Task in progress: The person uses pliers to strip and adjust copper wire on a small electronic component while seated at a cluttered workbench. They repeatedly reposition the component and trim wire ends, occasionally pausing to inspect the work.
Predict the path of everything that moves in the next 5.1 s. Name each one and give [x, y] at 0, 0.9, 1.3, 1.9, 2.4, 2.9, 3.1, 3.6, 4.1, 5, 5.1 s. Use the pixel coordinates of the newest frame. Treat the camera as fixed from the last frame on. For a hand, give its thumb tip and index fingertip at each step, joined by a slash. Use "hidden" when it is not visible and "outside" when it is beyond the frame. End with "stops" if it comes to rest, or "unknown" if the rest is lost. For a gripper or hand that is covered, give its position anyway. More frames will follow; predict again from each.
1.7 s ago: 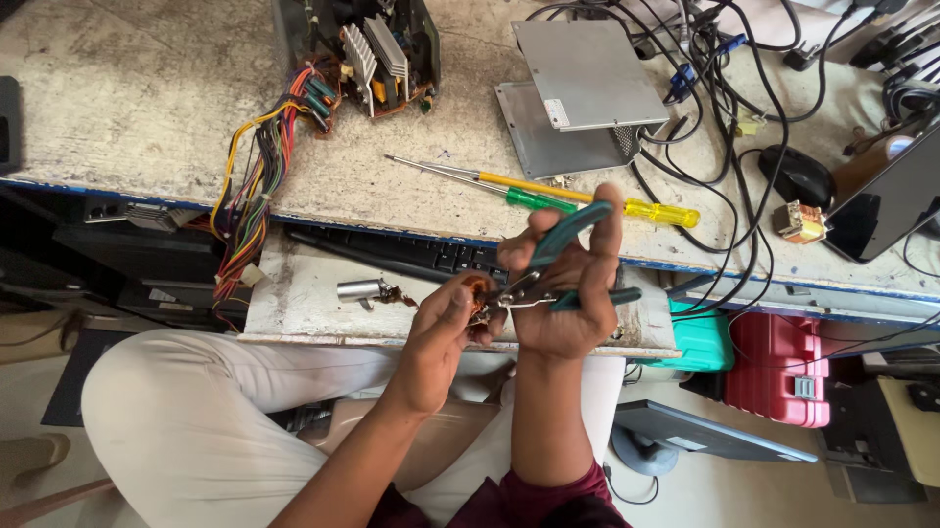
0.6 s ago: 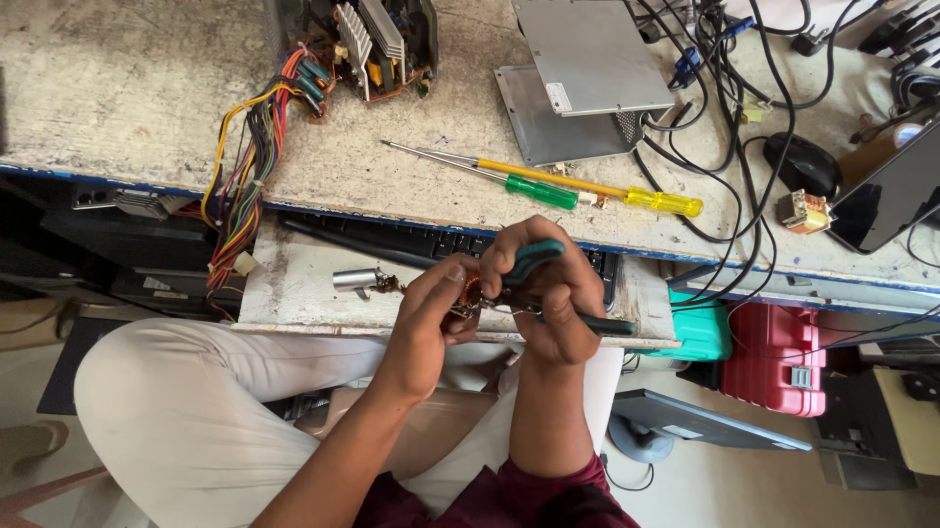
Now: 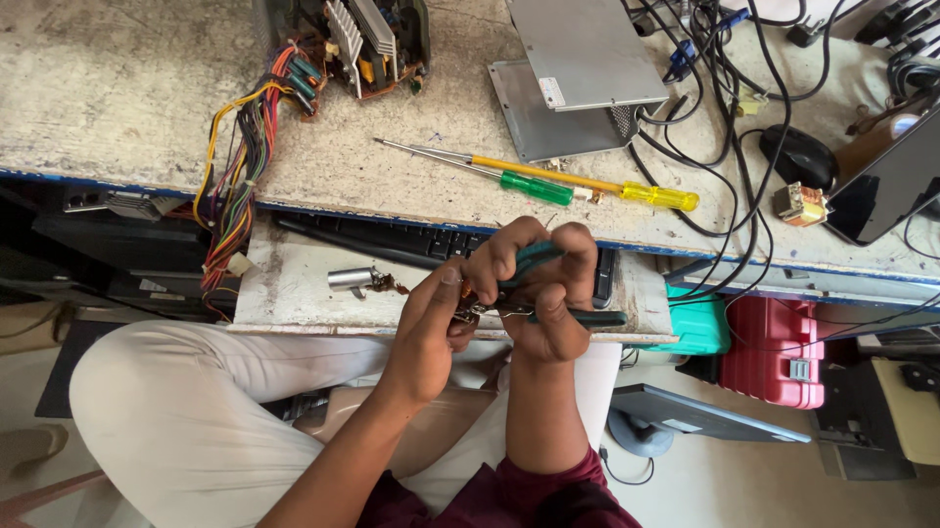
teal-handled cutting pliers: [532, 290] [534, 307] [540, 297] [557, 294] [548, 312] [532, 320] [530, 331] [533, 336] [535, 324] [547, 278] [542, 248]
copper wire toroid coil: [466, 298] [468, 316] [471, 292] [484, 291] [430, 325] [436, 343] [436, 353] [446, 361] [450, 351] [448, 301] [446, 259]
grey-green circuit board fragment: [467, 312] [469, 313] [469, 313] [485, 312] [429, 343] [439, 369] [440, 378] [449, 388] [453, 375] [464, 316] [465, 275]
left hand: [446, 269]/[483, 294] [452, 279]/[491, 291] [443, 280]/[485, 282] [459, 298]/[498, 274] [401, 242]/[433, 322] [341, 282]/[444, 348] [330, 304]/[444, 357] [365, 326]/[450, 369] [384, 302]/[466, 353] [414, 264]/[432, 262] [393, 205]/[435, 253]
right hand: [560, 302]/[563, 242] [570, 301]/[554, 288] [604, 270]/[588, 249] [634, 268]/[616, 245] [604, 293]/[594, 273] [599, 299]/[570, 263] [611, 304]/[595, 263] [617, 316]/[607, 287] [612, 295]/[600, 269] [606, 239]/[595, 221] [607, 215]/[598, 192]

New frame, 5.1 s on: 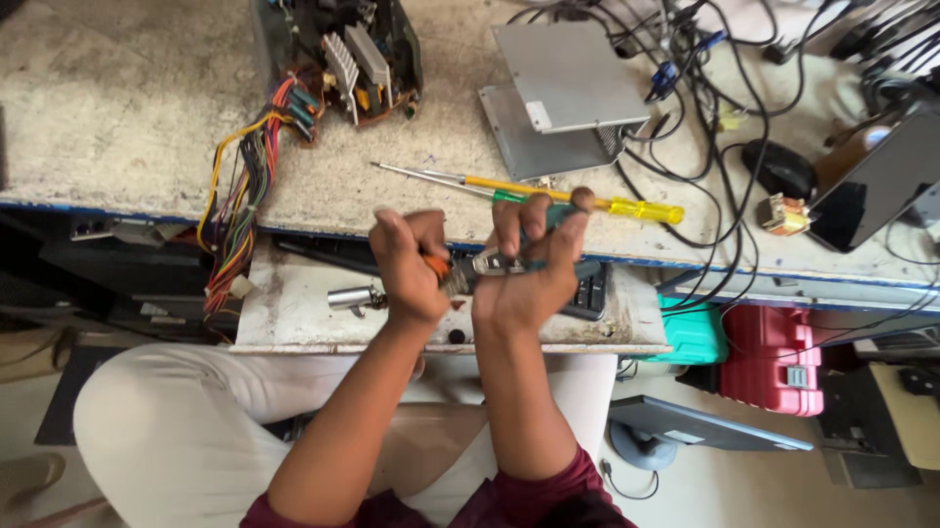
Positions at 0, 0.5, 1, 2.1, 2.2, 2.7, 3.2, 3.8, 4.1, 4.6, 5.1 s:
teal-handled cutting pliers: [526, 252] [532, 231] [508, 194] [520, 210] [519, 212] [484, 225] [487, 190] [503, 185] [476, 178] [503, 156] [500, 148]
copper wire toroid coil: [435, 267] [417, 190] [429, 214] [431, 206] [433, 207] [423, 202] [410, 215] [403, 184] [414, 174] [435, 167] [453, 167]
grey-green circuit board fragment: [454, 282] [438, 198] [432, 238] [438, 227] [440, 229] [439, 216] [410, 238] [414, 198] [417, 181] [448, 154] hidden
left hand: [382, 217]/[424, 262] [349, 150]/[400, 190] [361, 151]/[432, 213] [366, 149]/[430, 199] [363, 152]/[425, 201] [359, 157]/[409, 190] [345, 147]/[417, 191] [349, 124]/[398, 176] [349, 109]/[407, 165] [458, 166]/[457, 178] [456, 175]/[447, 185]
right hand: [585, 218]/[575, 198] [568, 223]/[563, 211] [570, 169]/[543, 113] [567, 179]/[564, 158] [571, 183]/[564, 163] [508, 203]/[514, 198] [526, 149]/[515, 109] [463, 171]/[494, 122] [453, 211]/[412, 168] [472, 170]/[450, 135] [467, 163]/[459, 150]

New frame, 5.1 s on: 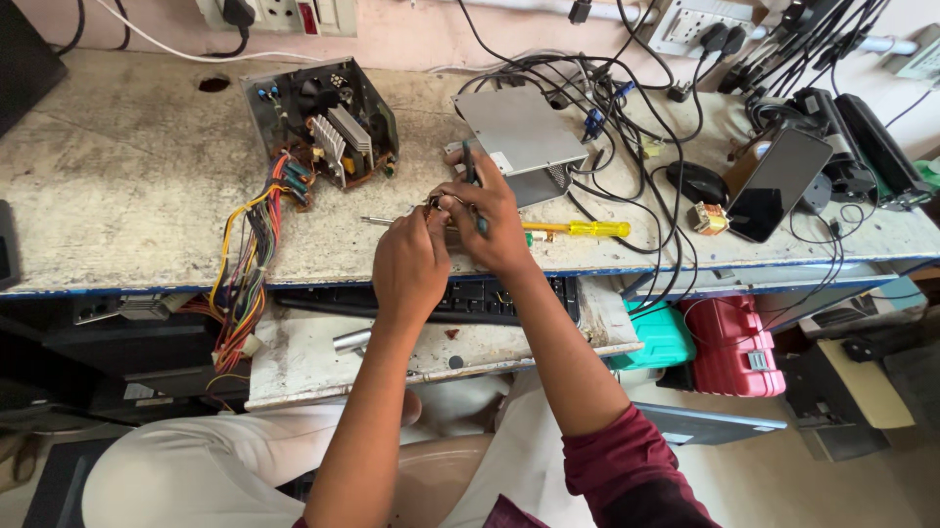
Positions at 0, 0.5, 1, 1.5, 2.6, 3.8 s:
copper wire toroid coil: [436, 207] [441, 231] [431, 229] [421, 228] [426, 232] [426, 223]
brown circuit board fragment: hidden hidden [418, 187] [420, 198] [436, 208] [439, 207]
left hand: [440, 213]/[431, 224] [427, 217]/[443, 251] [414, 201]/[428, 221] [411, 212]/[436, 225] [451, 233]/[438, 232] [436, 232]/[434, 212]
right hand: [448, 202]/[440, 192] [456, 190]/[452, 203] [440, 196]/[440, 189] [429, 218]/[432, 176] [438, 212]/[440, 206] [441, 207]/[443, 205]

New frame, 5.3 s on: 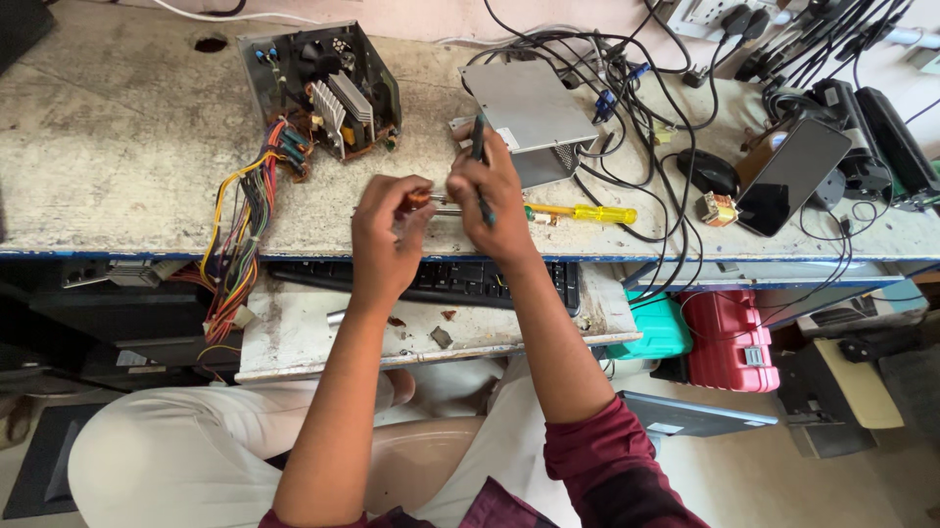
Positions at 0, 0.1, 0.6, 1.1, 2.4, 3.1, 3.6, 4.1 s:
teal-handled cutting pliers: [480, 169] [501, 159] [463, 169] [460, 185] [450, 205] [454, 199] [471, 192] [457, 191]
copper wire toroid coil: [417, 198] [388, 198] [380, 183] [387, 201] [399, 207] [404, 208] [407, 215] [408, 218]
left hand: [432, 206]/[427, 187] [406, 197]/[398, 193] [391, 192]/[381, 165] [407, 222]/[389, 180] [402, 228]/[398, 188] [400, 229]/[411, 188] [411, 237]/[412, 196] [414, 240]/[416, 194]
right hand: [453, 179]/[457, 188] [477, 158]/[471, 172] [431, 190]/[424, 172] [413, 211]/[420, 174] [409, 224]/[404, 195] [419, 220]/[417, 205] [488, 188]/[520, 118] [480, 179]/[492, 117]

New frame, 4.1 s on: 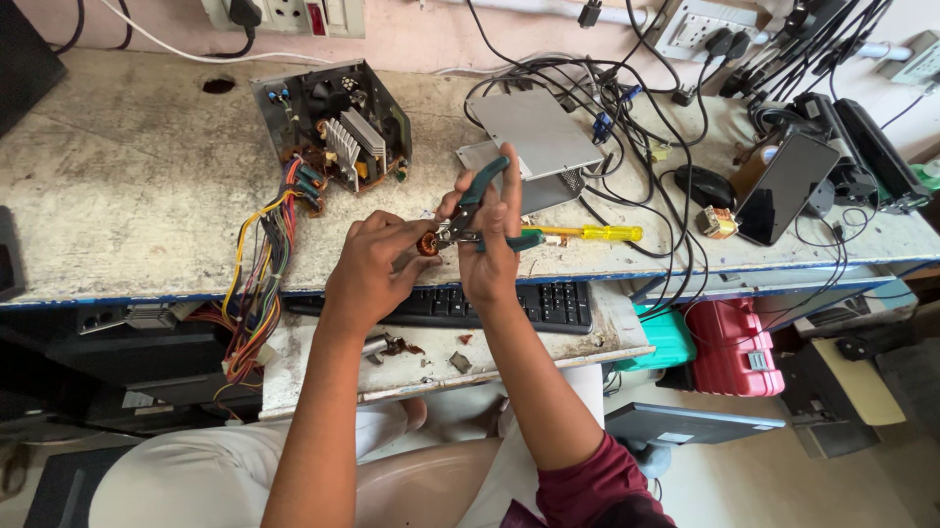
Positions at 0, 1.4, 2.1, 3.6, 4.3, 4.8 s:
teal-handled cutting pliers: [479, 217] [481, 245] [465, 213] [473, 208] [474, 210] [478, 201]
copper wire toroid coil: [429, 243] [397, 225] [411, 232] [414, 239] [421, 233] [425, 225]
left hand: [435, 265]/[436, 221] [406, 241]/[411, 214] [417, 251]/[418, 216] [418, 255]/[420, 222] [413, 249]/[424, 211] [527, 505]/[617, 406]
right hand: [503, 206]/[508, 145] [433, 229]/[454, 181] [423, 247]/[431, 221] [428, 249]/[434, 231] [439, 242]/[444, 234] [441, 230]/[445, 223]

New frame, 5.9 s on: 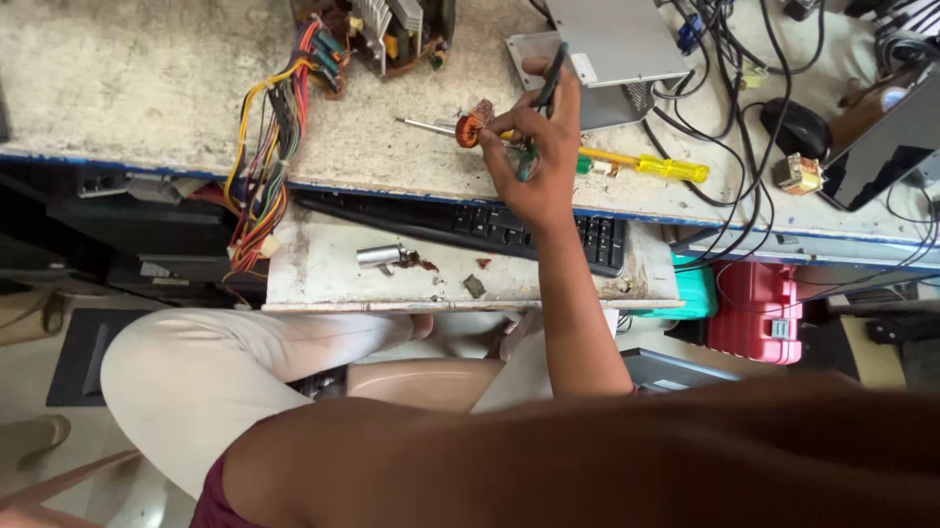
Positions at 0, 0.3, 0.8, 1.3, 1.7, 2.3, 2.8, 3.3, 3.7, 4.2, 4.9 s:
teal-handled cutting pliers: [539, 111] [537, 106] [538, 109] [535, 109] [538, 108] [536, 113] [573, 113] [536, 118] [530, 112] [525, 109] [534, 95]
copper wire toroid coil: [468, 131] [467, 138] [464, 128] [461, 127] [459, 123] [457, 126] [457, 136] [451, 121] [459, 123] [462, 123] [465, 127]
left hand: [555, 329]/[573, 262] [509, 158]/[512, 92] [467, 157]/[467, 109] [471, 157]/[467, 107] [468, 151]/[466, 103] [472, 150]/[469, 112] [461, 137]/[464, 120] [453, 128]/[463, 110] [466, 144]/[473, 107] [469, 146]/[470, 106] [472, 158]/[472, 108]
right hand: [488, 136]/[494, 130] [488, 148]/[491, 126] [484, 140]/[492, 129] [480, 139]/[485, 124] [474, 137]/[491, 112] [479, 131]/[480, 113] [524, 100]/[515, 92] [468, 146]/[485, 115] [476, 149]/[480, 119] [472, 147]/[485, 132] [487, 139]/[486, 120]

